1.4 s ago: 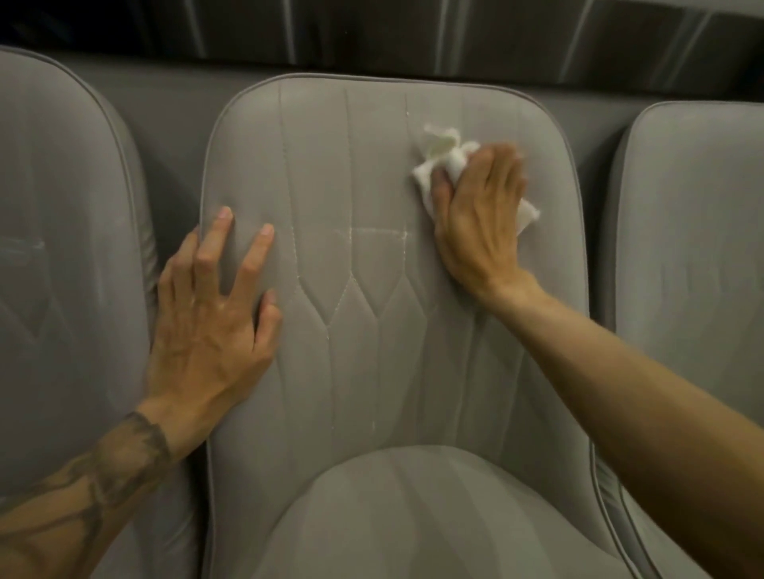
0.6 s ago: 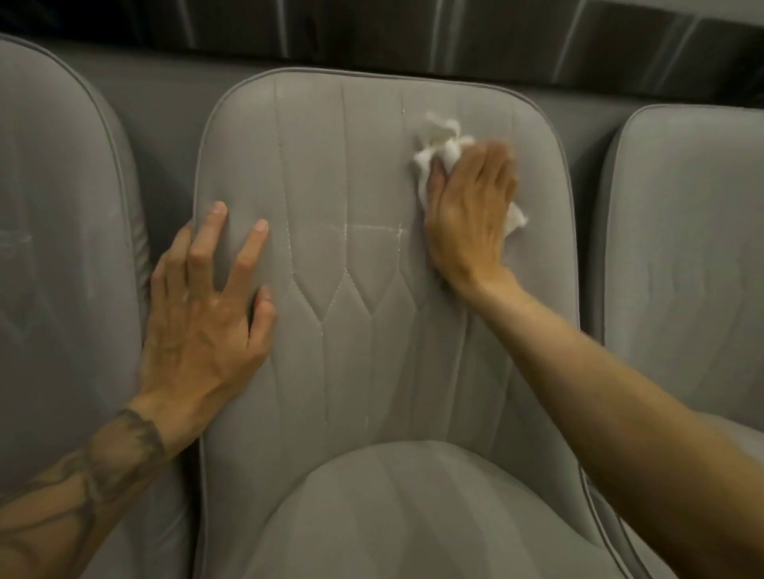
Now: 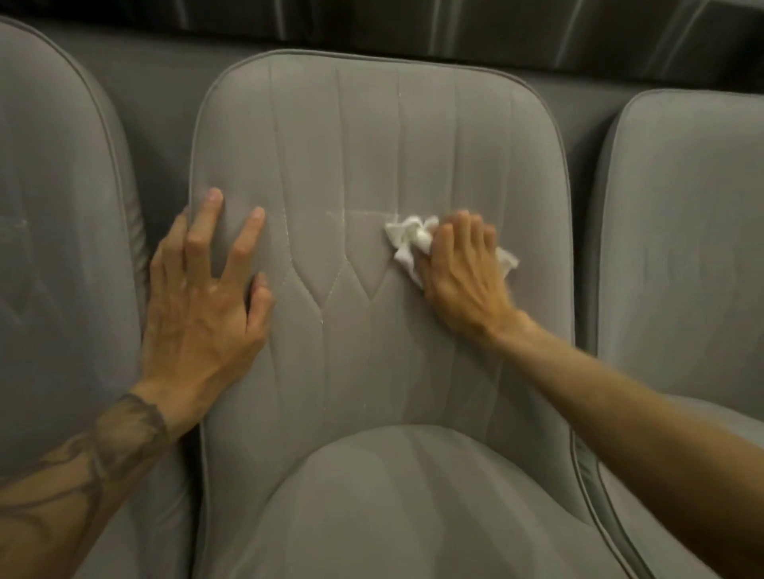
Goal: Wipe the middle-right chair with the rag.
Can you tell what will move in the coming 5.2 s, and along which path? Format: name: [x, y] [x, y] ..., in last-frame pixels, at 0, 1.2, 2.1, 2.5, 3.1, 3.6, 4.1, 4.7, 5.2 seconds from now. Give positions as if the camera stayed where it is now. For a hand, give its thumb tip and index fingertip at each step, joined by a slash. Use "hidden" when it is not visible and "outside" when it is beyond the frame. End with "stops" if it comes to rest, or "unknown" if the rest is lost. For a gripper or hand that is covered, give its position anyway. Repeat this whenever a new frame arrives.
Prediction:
white rag: [417, 240] [415, 316] [387, 370] [401, 332] [392, 170] [343, 192] [334, 201] [353, 180] [350, 262]
right hand: [415, 247]/[431, 231] [415, 318]/[431, 305] [392, 373]/[396, 354] [404, 337]/[412, 321] [391, 179]/[418, 166] [349, 205]/[365, 193] [336, 213]/[350, 196] [354, 191]/[375, 180] [349, 276]/[367, 256]

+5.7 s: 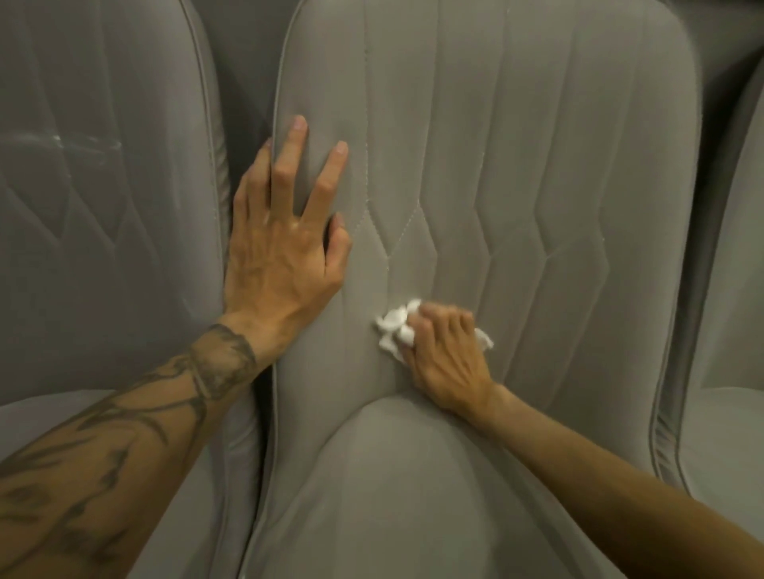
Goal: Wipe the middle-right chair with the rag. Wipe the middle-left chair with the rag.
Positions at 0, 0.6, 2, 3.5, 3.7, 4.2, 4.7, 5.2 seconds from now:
white rag: [401, 327] [415, 282] [337, 26] [301, 170] [294, 273] [290, 283] [254, 445] outside
left hand: [328, 215]/[327, 142] [324, 216]/[326, 142] [303, 222]/[279, 137] [284, 287]/[258, 218] [280, 340]/[259, 274] [268, 403]/[261, 337] [214, 515]/[244, 469] outside
right hand: [401, 332]/[410, 311] [418, 291]/[430, 275] [342, 50]/[367, 53] [310, 182]/[326, 176] [305, 278]/[317, 270] [299, 291]/[313, 278] [259, 459]/[275, 456] outside

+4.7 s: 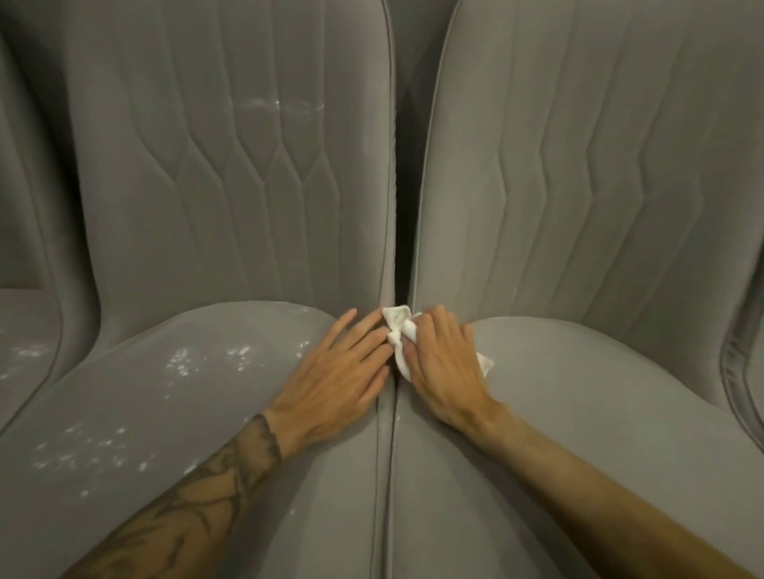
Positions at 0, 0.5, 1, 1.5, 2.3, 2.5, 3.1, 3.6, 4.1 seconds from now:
white rag: [402, 328] [379, 410] [350, 401] [326, 345] [312, 328] [267, 330] [300, 314] [260, 337] [242, 344]
left hand: [384, 366]/[396, 343] [157, 423]/[180, 403] [72, 405]/[92, 406] [83, 370]/[102, 364] stops
right hand: [408, 336]/[416, 337] [379, 417]/[403, 422] [352, 407]/[373, 415] [334, 349]/[349, 361] [314, 328]/[335, 334] [261, 332]/[287, 335] [302, 314]/[323, 320] [251, 343]/[273, 354] [237, 348]/[262, 357]

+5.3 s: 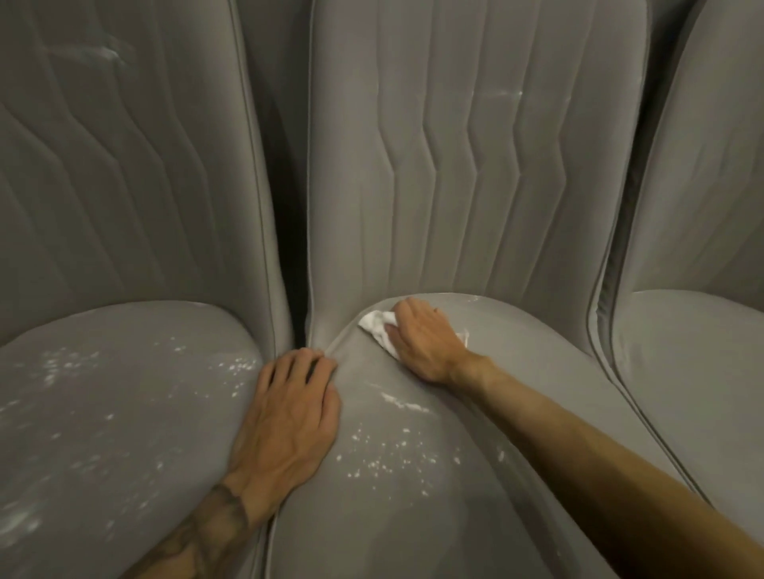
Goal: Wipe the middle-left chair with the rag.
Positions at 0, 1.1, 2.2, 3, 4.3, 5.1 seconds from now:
white rag: [380, 325] [343, 368] [433, 368] [502, 400] [581, 428] [526, 407]
left hand: [326, 387]/[331, 373] [314, 407]/[320, 366] [322, 406]/[326, 378] stops
right hand: [390, 322]/[401, 322] [350, 365]/[361, 362] [444, 369]/[455, 368] [511, 406]/[520, 410] [598, 435]/[606, 443] [538, 414]/[551, 423]

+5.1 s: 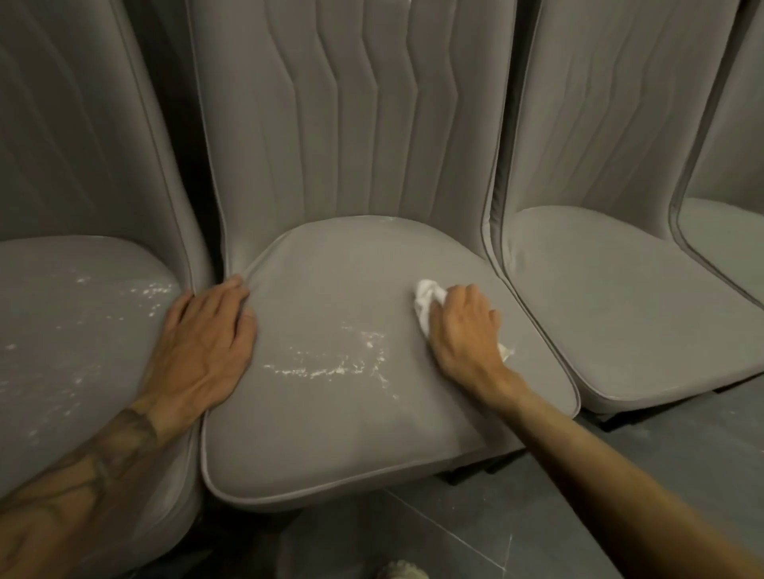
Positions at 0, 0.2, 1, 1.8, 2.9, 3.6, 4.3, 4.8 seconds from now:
white rag: [429, 300] [363, 317] [302, 319] [238, 363] [244, 385] [277, 387] [275, 430] [375, 375]
left hand: [245, 318]/[244, 297] [247, 317]/[247, 298] [243, 316]/[243, 299] [223, 339]/[234, 305] [222, 342]/[232, 323] [229, 370]/[222, 338] stops
right hand: [436, 303]/[448, 310] [362, 322]/[379, 324] [302, 323]/[316, 322] [235, 368]/[251, 360] [251, 385]/[273, 377] [290, 393]/[300, 389] [286, 433]/[305, 426] [383, 378]/[399, 374]

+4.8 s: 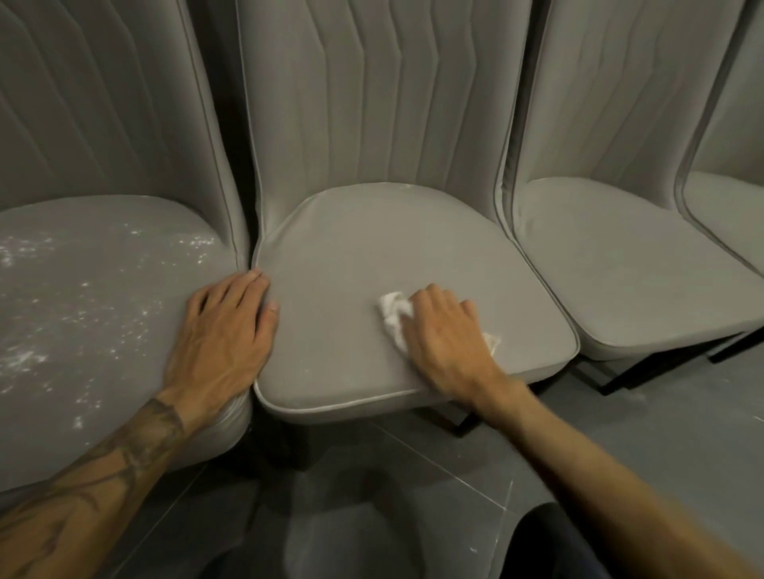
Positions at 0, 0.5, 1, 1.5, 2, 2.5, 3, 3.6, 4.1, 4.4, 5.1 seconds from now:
white rag: [396, 313] [388, 350] [414, 333] [297, 351] [273, 366] [261, 380] [391, 345] [480, 252] [458, 213] [409, 189] [398, 185]
left hand: [269, 305]/[261, 284] [270, 307]/[261, 283] [267, 305]/[258, 283] [263, 305]/[257, 285] [257, 304]/[258, 283] [257, 303]/[258, 284] [264, 301]/[263, 283] [268, 300]/[259, 284] [278, 258]/[271, 256] [286, 251]/[276, 250] [284, 248]/[279, 242]
right hand: [404, 313]/[417, 314] [397, 355]/[411, 359] [425, 335]/[436, 344] [310, 360]/[321, 358] [284, 367]/[297, 376] [272, 391]/[287, 390] [395, 346]/[412, 357] [488, 255]/[501, 261] [460, 222]/[470, 221] [416, 187]/[421, 187] [398, 183]/[405, 185]

